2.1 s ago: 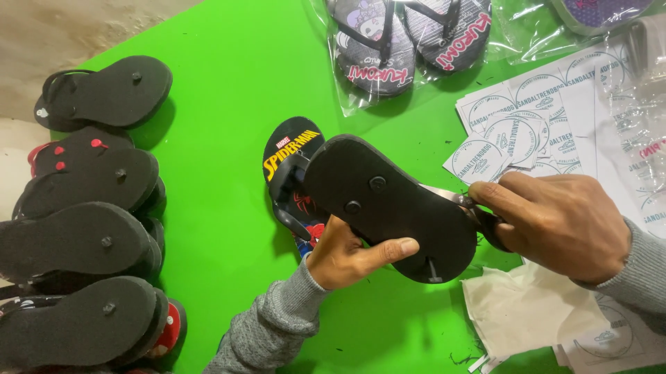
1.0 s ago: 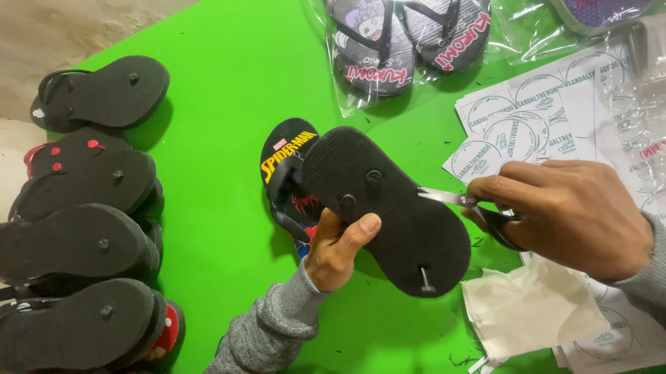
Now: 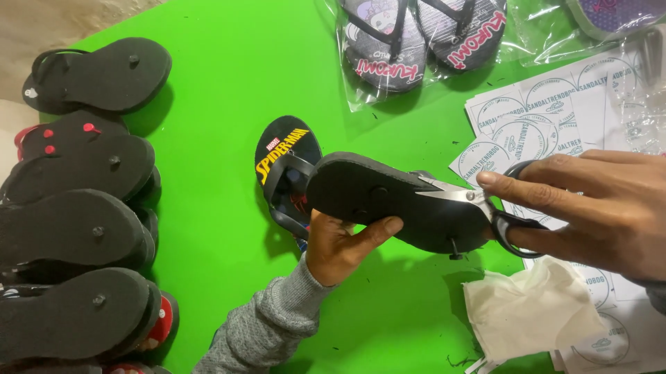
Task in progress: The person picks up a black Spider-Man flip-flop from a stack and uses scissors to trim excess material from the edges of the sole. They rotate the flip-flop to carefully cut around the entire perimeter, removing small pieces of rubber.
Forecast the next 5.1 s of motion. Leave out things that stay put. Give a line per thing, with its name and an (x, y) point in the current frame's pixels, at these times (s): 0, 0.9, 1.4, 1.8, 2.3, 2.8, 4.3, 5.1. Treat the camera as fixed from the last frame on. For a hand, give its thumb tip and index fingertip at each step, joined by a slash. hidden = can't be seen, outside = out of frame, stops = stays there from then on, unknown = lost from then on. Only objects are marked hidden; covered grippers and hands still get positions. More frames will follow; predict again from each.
black-handled scissors: (487, 204) (485, 195) (482, 204) (483, 200) (481, 205) (475, 203) (471, 200) (468, 201)
left hand: (397, 220)/(388, 188) (393, 217)/(391, 198) (391, 215)/(388, 193) (390, 215)/(384, 215) (393, 218)/(388, 212) (394, 218)/(394, 196) (396, 215)/(398, 208) (398, 220)/(399, 202)
right hand: (506, 232)/(480, 177) (516, 233)/(483, 173) (513, 234)/(480, 187) (514, 230)/(482, 186) (515, 231)/(481, 190) (505, 233)/(476, 187) (499, 233)/(471, 189) (496, 228)/(469, 188)

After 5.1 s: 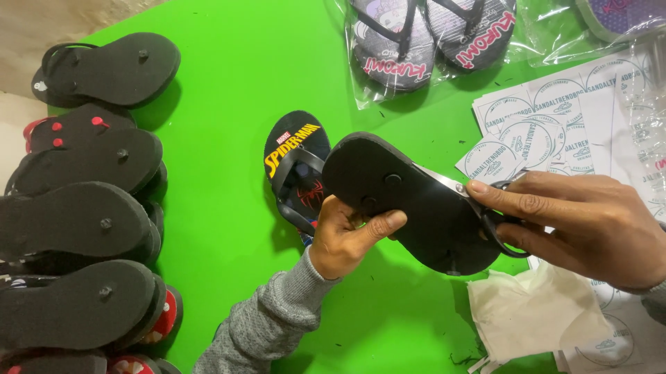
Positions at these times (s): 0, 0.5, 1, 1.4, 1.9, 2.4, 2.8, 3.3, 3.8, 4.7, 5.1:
black flip-flop with ribbed sole: (412, 203) (414, 205) (415, 205) (412, 203) (417, 206) (416, 206) (417, 205) (419, 211) stops
left hand: (404, 217)/(406, 200) (408, 221)/(406, 201) (407, 219)/(408, 207) (407, 216)/(406, 214) (410, 222)/(407, 213) (409, 223)/(405, 213) (410, 221)/(403, 216) (412, 227)/(410, 200) (411, 227)/(408, 209) (413, 232)/(413, 204) (415, 230)/(414, 207)
right hand: (501, 227)/(476, 187) (493, 234)/(474, 187) (497, 229)/(473, 187) (490, 235)/(472, 182) (488, 226)/(472, 187) (489, 239)/(472, 188) (491, 231)/(474, 185) (489, 243)/(474, 194) (491, 236)/(475, 191) stops

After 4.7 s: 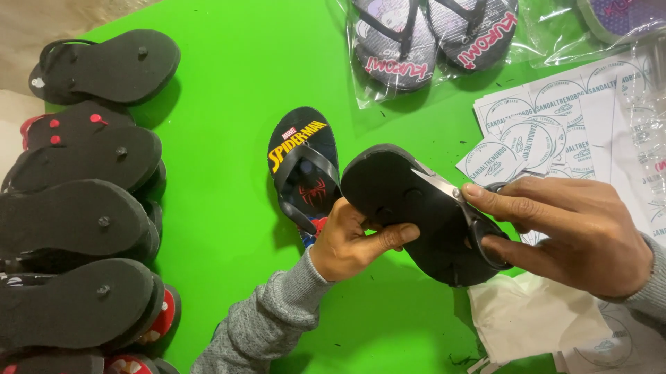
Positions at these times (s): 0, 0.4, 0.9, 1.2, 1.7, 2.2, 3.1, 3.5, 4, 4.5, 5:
black flip-flop with ribbed sole: (423, 214) (422, 213) (421, 212) (423, 215) (424, 217) (426, 222) (423, 224) (422, 227) (407, 238) (401, 237) (398, 234)
left hand: (414, 232)/(414, 204) (415, 230)/(415, 208) (414, 228)/(411, 213) (417, 231)/(413, 214) (417, 233)/(416, 211) (419, 237)/(414, 230) (416, 234)/(423, 211) (415, 237)/(422, 221) (408, 227)/(407, 189) (406, 223)/(405, 189) (401, 218)/(403, 186)
right hand: (484, 240)/(472, 192) (487, 235)/(473, 193) (490, 232)/(474, 189) (487, 237)/(473, 190) (488, 231)/(474, 188) (489, 235)/(472, 188) (491, 234)/(477, 181) (497, 228)/(480, 185) (491, 239)/(472, 185) (491, 240)/(474, 186) (498, 238)/(475, 180)

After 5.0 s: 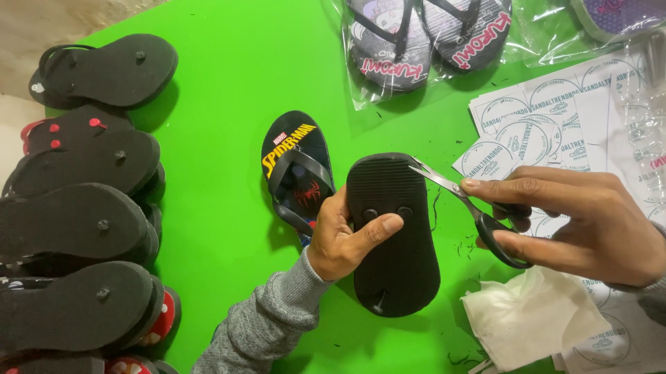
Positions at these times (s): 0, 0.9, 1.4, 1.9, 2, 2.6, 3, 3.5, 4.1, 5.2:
black-handled scissors: (469, 203) (461, 208) (460, 202) (456, 205) (455, 207) (458, 204) (463, 202) (465, 206) (465, 203) (458, 210)
right hand: (493, 236)/(470, 179) (475, 239)/(463, 192) (478, 232)/(464, 193) (469, 236)/(461, 190) (467, 236)/(460, 191) (474, 236)/(461, 186) (481, 234)/(466, 190) (484, 241)/(465, 188) (486, 239)/(466, 189) (471, 242)/(461, 197)

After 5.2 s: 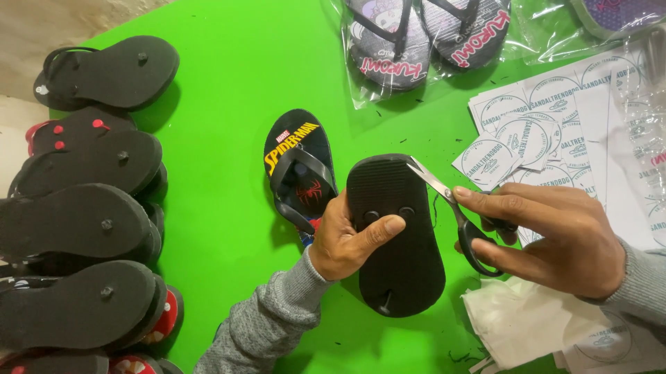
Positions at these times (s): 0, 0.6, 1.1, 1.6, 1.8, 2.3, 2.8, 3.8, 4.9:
black flip-flop with ribbed sole: (395, 235) (384, 242) (377, 240) (376, 238) (375, 243) (374, 245) stops
black-handled scissors: (458, 209) (473, 206) (474, 208) (474, 204) (473, 209) stops
black flip-flop with Spider-Man print: (301, 176) (307, 174) (306, 172) (306, 172) (310, 171) stops
left hand: (398, 220)/(402, 189) (393, 228)/(390, 186) (388, 227)/(393, 187) (387, 225)/(392, 186) (391, 231)/(396, 192) (391, 233)/(395, 195) (393, 237)/(401, 196) stops
right hand: (471, 240)/(460, 195) (497, 245)/(470, 184) (500, 243)/(468, 192) (503, 240)/(468, 189) (499, 244)/(467, 195) (505, 239)/(470, 195) (502, 245)/(469, 198) stops

